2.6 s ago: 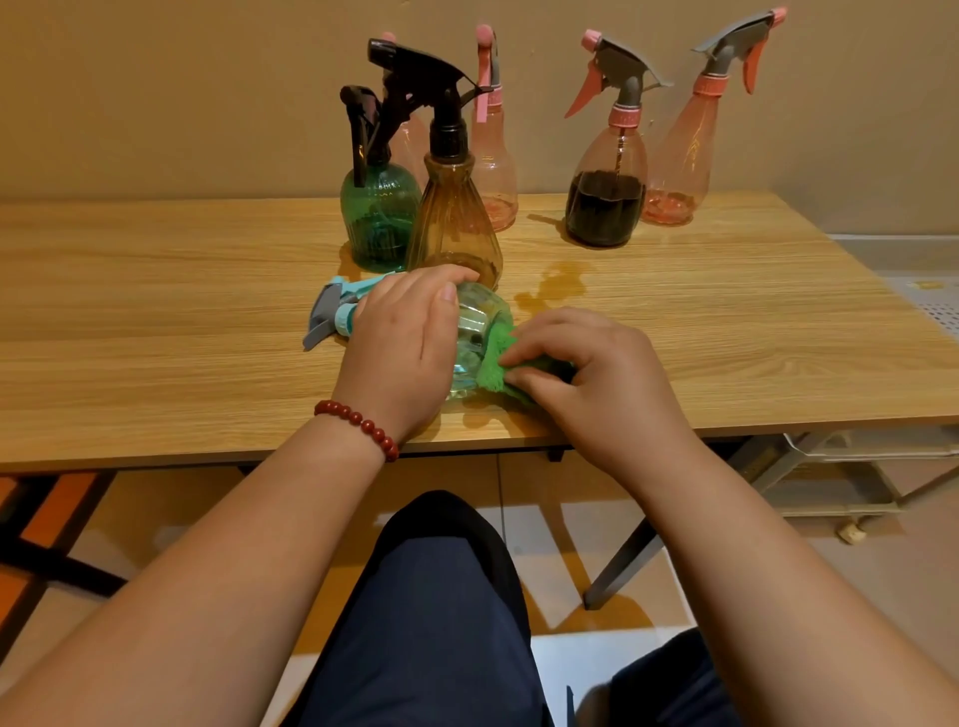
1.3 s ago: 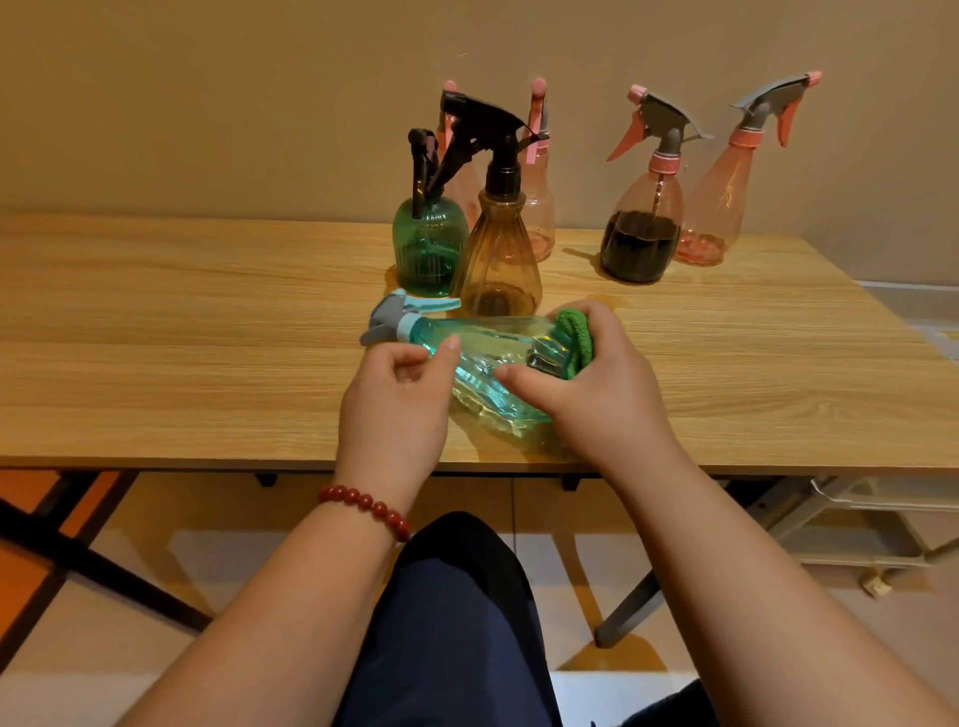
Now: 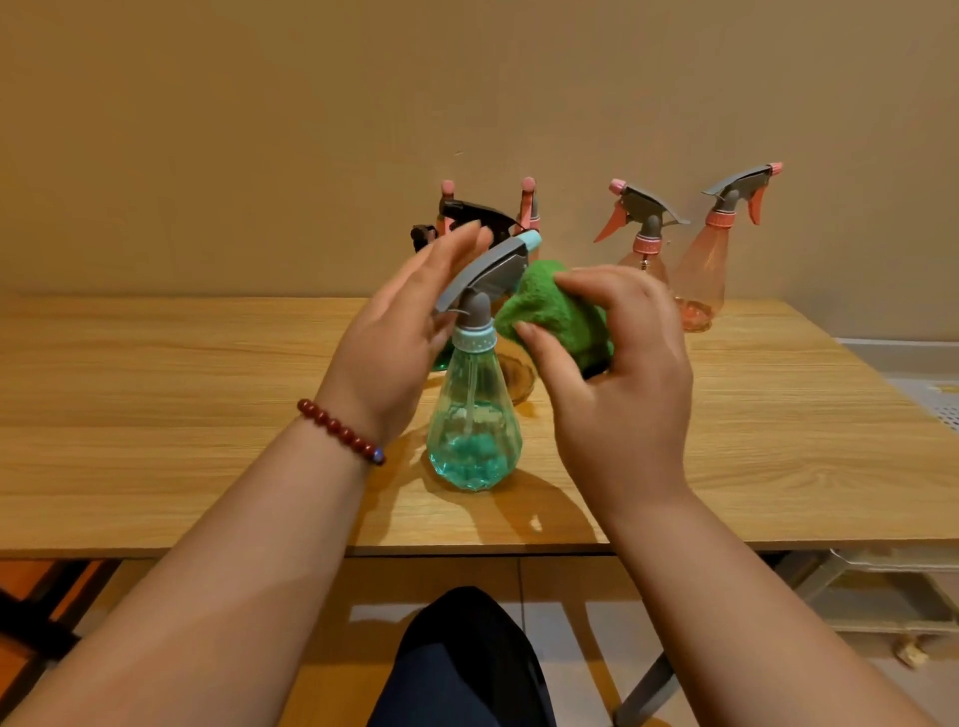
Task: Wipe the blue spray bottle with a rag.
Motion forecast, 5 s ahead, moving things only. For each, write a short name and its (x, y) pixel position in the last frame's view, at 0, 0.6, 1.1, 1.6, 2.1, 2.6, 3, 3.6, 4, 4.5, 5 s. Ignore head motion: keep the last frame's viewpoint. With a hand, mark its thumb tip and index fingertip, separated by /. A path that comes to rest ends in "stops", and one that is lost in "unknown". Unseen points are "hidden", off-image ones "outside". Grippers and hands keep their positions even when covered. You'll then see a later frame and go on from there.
green rag with black edge: (557, 315) (540, 319) (555, 293) (553, 340) (540, 335) (578, 355) (596, 330) (519, 269) (503, 271) (504, 266) (603, 375)
left hand: (455, 258)/(483, 226) (466, 268)/(515, 241) (468, 391)/(470, 347) (481, 399)/(480, 357) (485, 403)/(478, 348) (478, 397)/(472, 353) (478, 407)/(467, 361) (493, 428)/(474, 365) (495, 427)/(469, 368) (494, 432)/(476, 369) (491, 424)/(465, 357)
right hand: (537, 323)/(565, 282) (534, 315)/(527, 286) (537, 287)/(544, 258) (539, 334)/(539, 308) (527, 331)/(520, 307) (563, 348)/(568, 318) (577, 325)/(586, 287) (498, 268)/(498, 231) (462, 284)/(472, 254) (463, 271)/(472, 250) (582, 369)/(583, 337)

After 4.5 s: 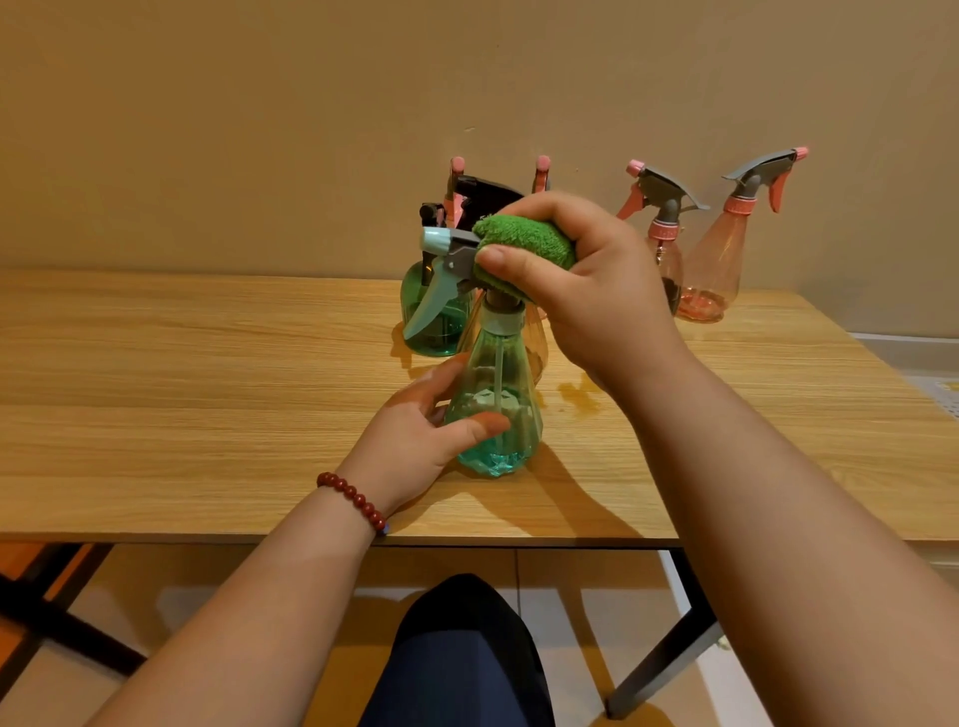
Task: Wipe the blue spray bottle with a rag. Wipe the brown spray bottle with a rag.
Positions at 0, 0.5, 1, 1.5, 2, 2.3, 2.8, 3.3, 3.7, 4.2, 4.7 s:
teal-blue spray bottle with grey head: (498, 379) (496, 377) (503, 378) (623, 334) (741, 308) (758, 297) (749, 293) (737, 296) (729, 294) (736, 280) (736, 276)
green rag with black edge: (524, 246) (620, 364) (596, 443) (607, 457) (650, 434) (648, 429) (646, 426) (638, 429) (635, 430) stops
left hand: (506, 421)/(486, 355) (501, 413)/(475, 342) (498, 410)/(482, 345) (542, 341)/(541, 296) (672, 425)/(666, 389) (672, 421)/(666, 385) (652, 416)/(668, 383) (653, 416)/(666, 386) (655, 419)/(665, 386) (672, 419)/(684, 383) (675, 415)/(685, 380)
right hand: (480, 250)/(491, 227) (599, 358)/(602, 324) (571, 438)/(576, 347) (586, 398)/(611, 324) (707, 338)/(746, 298) (724, 322)/(764, 294) (709, 320)/(777, 287) (702, 326)/(760, 286) (689, 329)/(740, 295) (698, 312)/(753, 284) (697, 309)/(762, 285)

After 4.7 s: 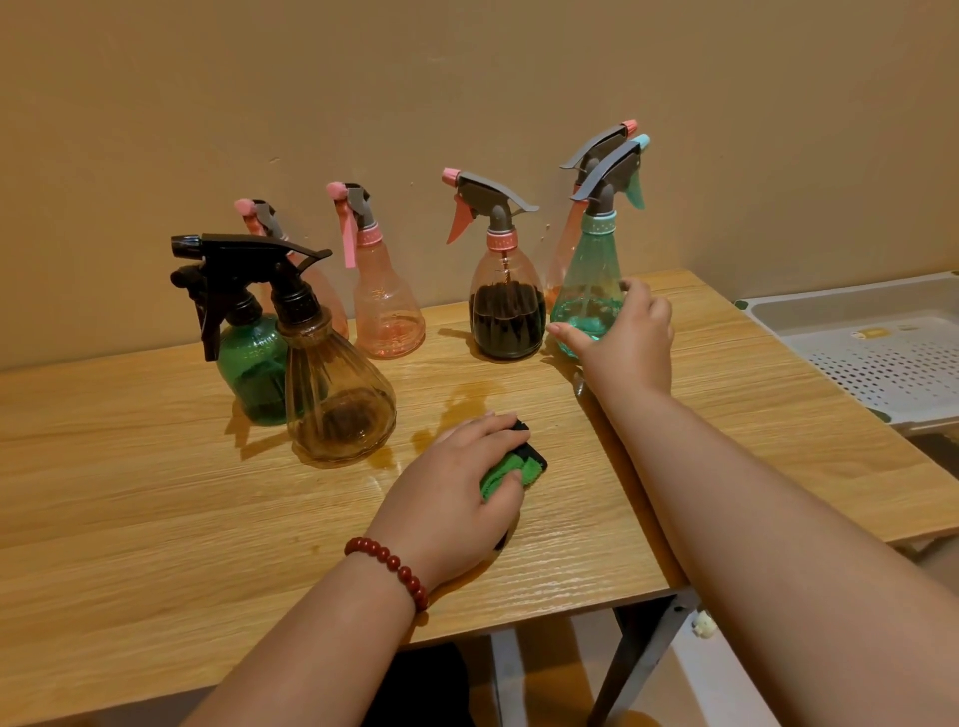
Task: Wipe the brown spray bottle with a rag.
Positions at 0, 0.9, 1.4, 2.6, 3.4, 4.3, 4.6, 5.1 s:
green rag with black edge: (512, 468) (493, 485) (493, 485) (493, 485) (478, 459) (412, 410) (394, 454) (383, 450)
pink-trigger spray bottle with dark brown liquid: (506, 300) (505, 298) (501, 295) (428, 407) (330, 463) (331, 466) (312, 462) (313, 462)
left hand: (522, 459)/(536, 412) (458, 465)/(463, 421) (418, 476)/(425, 432) (389, 480)/(356, 391) (310, 526)/(280, 424) (289, 502)/(264, 411) (267, 499)/(256, 410) (261, 509)/(264, 412)
right hand: (555, 319)/(624, 278) (479, 327)/(545, 266) (460, 317)/(539, 246) (386, 461)/(439, 365) (420, 499)/(430, 452) (343, 449)/(337, 390) (311, 515)/(329, 421) (285, 524)/(299, 422)

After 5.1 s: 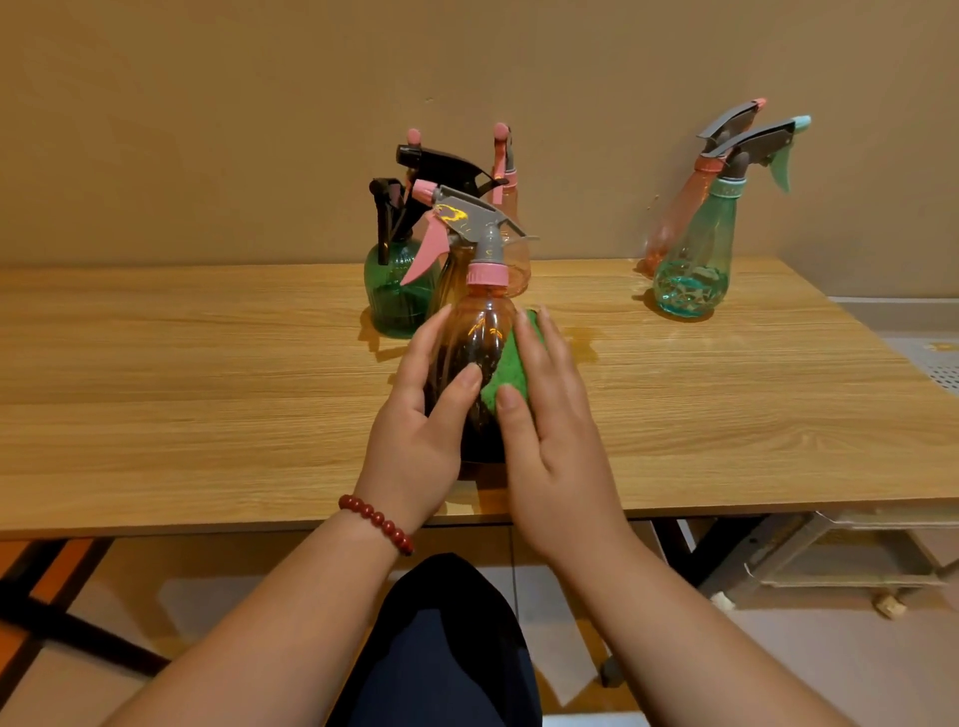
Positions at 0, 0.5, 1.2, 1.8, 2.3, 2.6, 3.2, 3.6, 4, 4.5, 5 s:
green rag with black edge: (508, 367) (509, 356) (510, 339) (516, 345) (508, 354) (518, 349) (530, 359) (494, 373) (488, 356) (523, 346) (509, 358)
pink-trigger spray bottle with dark brown liquid: (475, 357) (481, 359) (471, 355) (464, 355) (454, 355) (453, 354) (478, 355) (456, 358) (456, 355) (477, 372) (468, 367)
left hand: (476, 368)/(458, 302) (476, 366)/(461, 305) (470, 359)/(455, 301) (455, 359)/(436, 300) (442, 350)/(423, 300) (431, 349)/(413, 301) (447, 358)/(437, 298) (451, 367)/(436, 299) (456, 371)/(445, 303) (471, 381)/(460, 309) (465, 374)/(452, 305)
right hand: (500, 379)/(513, 304) (509, 363)/(513, 290) (509, 344)/(516, 281) (515, 344)/(514, 294) (502, 359)/(503, 302) (524, 344)/(508, 302) (535, 365)/(527, 309) (488, 378)/(493, 310) (480, 364)/(483, 295) (515, 350)/(526, 289) (498, 373)/(514, 309)

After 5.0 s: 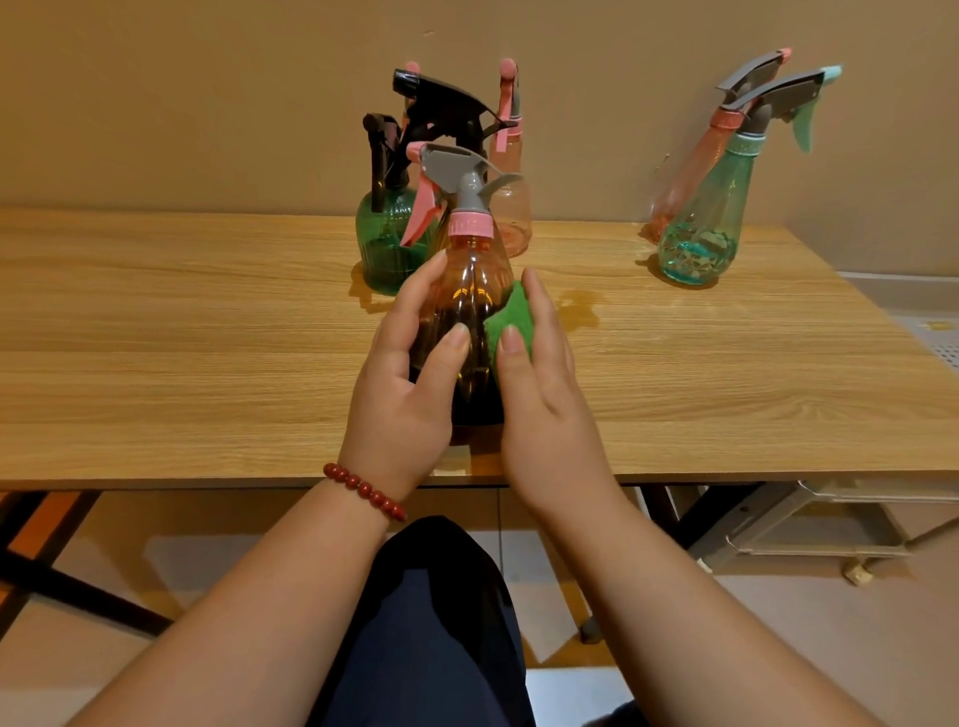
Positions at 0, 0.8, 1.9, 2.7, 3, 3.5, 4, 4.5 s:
green rag with black edge: (508, 319) (543, 297) (548, 357) (538, 264) (537, 302) (565, 331) (559, 321) (570, 339)
pink-trigger spray bottle with dark brown liquid: (469, 321) (486, 309) (492, 304) (502, 333) (498, 344) (504, 332) (504, 315) (509, 320)
left hand: (466, 328)/(454, 254) (483, 304)/(459, 228) (475, 291)/(460, 223) (504, 336)/(490, 254) (496, 347)/(485, 268) (484, 319)/(475, 255) (511, 304)/(473, 217) (478, 298)/(466, 225)
right hand: (500, 327)/(519, 261) (558, 287)/(561, 228) (547, 368)/(558, 289) (556, 254)/(529, 203) (543, 295)/(530, 237) (571, 329)/(555, 276) (569, 324)/(563, 255) (587, 324)/(549, 278)

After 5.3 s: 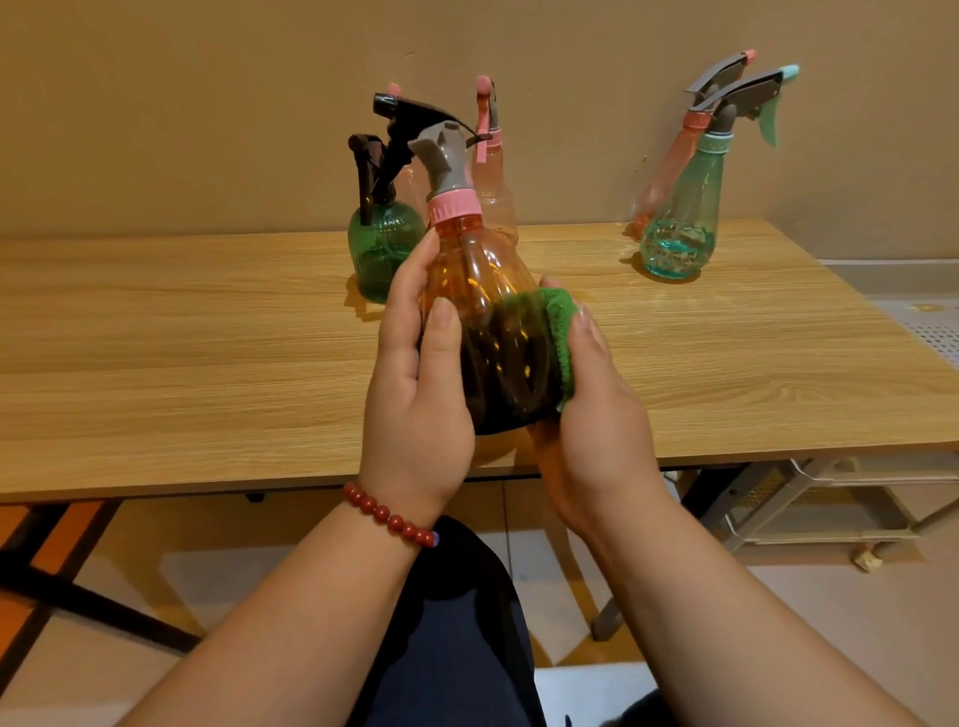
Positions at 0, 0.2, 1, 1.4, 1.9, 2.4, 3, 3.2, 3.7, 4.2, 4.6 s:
green rag with black edge: (557, 333) (564, 307) (527, 300) (537, 322) (527, 351) (553, 304) (549, 293) (552, 295) (552, 311) (527, 311) (501, 349)
pink-trigger spray bottle with dark brown liquid: (487, 319) (495, 309) (486, 334) (487, 340) (465, 326) (480, 294) (493, 304) (487, 304) (491, 288) (470, 308) (433, 325)
left hand: (444, 301)/(441, 234) (446, 283)/(444, 214) (473, 325)/(464, 248) (471, 324)/(461, 248) (441, 300)/(434, 234) (447, 277)/(424, 207) (478, 292)/(449, 216) (466, 278)/(437, 212) (481, 275)/(444, 203) (456, 302)/(430, 232) (430, 304)/(391, 240)
right hand: (561, 307)/(526, 268) (590, 307)/(555, 250) (529, 287)/(505, 240) (541, 317)/(515, 263) (535, 349)/(517, 294) (559, 307)/(553, 243) (551, 283)/(536, 234) (570, 290)/(532, 245) (555, 314)/(554, 246) (522, 318)/(510, 254) (494, 355)/(492, 289)

